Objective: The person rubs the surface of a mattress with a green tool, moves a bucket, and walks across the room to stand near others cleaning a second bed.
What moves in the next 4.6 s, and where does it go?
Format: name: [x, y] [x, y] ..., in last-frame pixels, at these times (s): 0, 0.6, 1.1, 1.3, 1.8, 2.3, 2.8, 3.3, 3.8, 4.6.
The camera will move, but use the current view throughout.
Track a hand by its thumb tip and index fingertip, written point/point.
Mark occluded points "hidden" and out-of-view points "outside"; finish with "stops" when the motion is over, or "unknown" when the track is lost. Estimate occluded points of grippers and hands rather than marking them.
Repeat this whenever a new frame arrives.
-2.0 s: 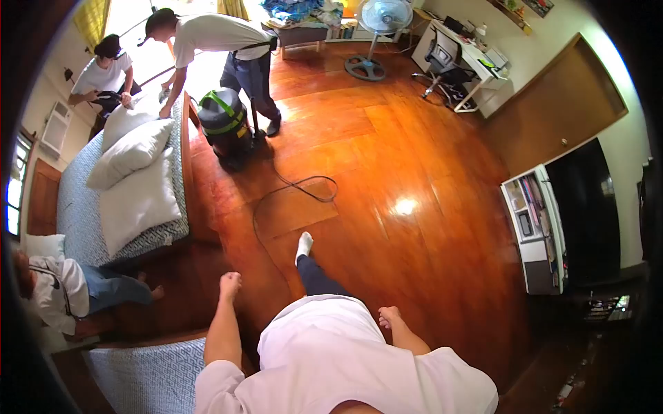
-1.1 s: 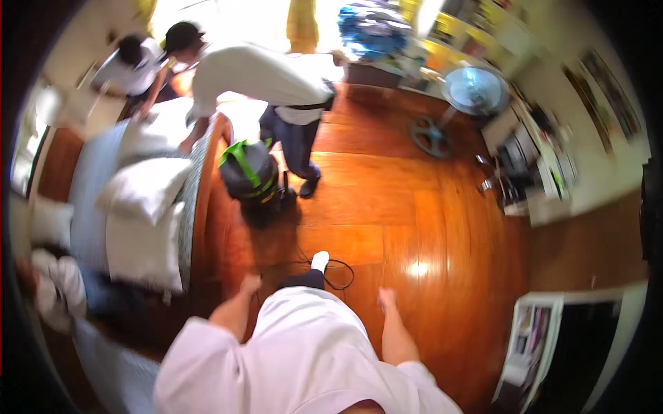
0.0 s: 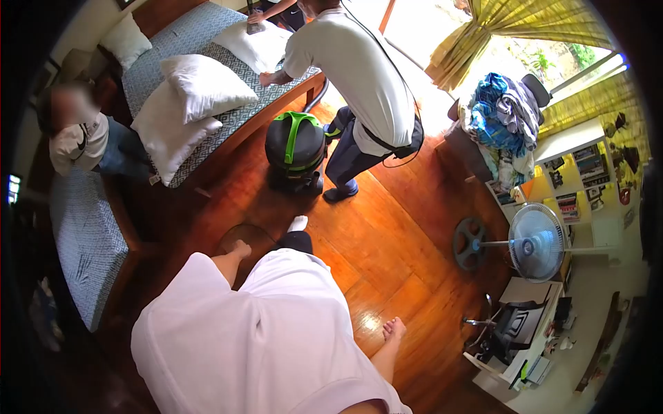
left hand: [249, 241]/[245, 245] [306, 166]/[306, 170] [285, 190]/[282, 193] [271, 191]/[268, 194] [319, 229]/[315, 234] [325, 313]/[319, 307] outside [260, 264]/[260, 260] [254, 242]/[254, 218] [275, 161]/[277, 149]
right hand: [395, 315]/[391, 318] [357, 307]/[354, 311] [350, 313]/[347, 318] [346, 317]/[343, 321] [308, 366]/[303, 366] [242, 382]/[240, 380] [262, 405]/[260, 402] [282, 398]/[282, 397] [254, 359]/[251, 361] [218, 343]/[217, 345]

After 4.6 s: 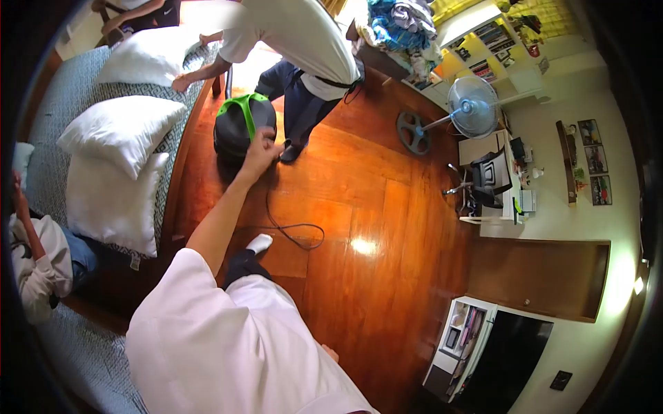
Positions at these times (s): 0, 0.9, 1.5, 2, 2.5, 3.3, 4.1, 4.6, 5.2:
left hand: [280, 146]/[273, 134] [225, 312]/[210, 305] [271, 411]/outside [236, 356]/[230, 351] [225, 386]/[225, 387] outside outside outside outside/[252, 412]
right hand: [324, 339]/[323, 342] [275, 395]/[273, 396] [312, 395]/[309, 396] [311, 393]/[309, 394] [320, 391]/[319, 395] outside [338, 409]/[338, 410] [329, 413]/outside [333, 408]/[335, 409]

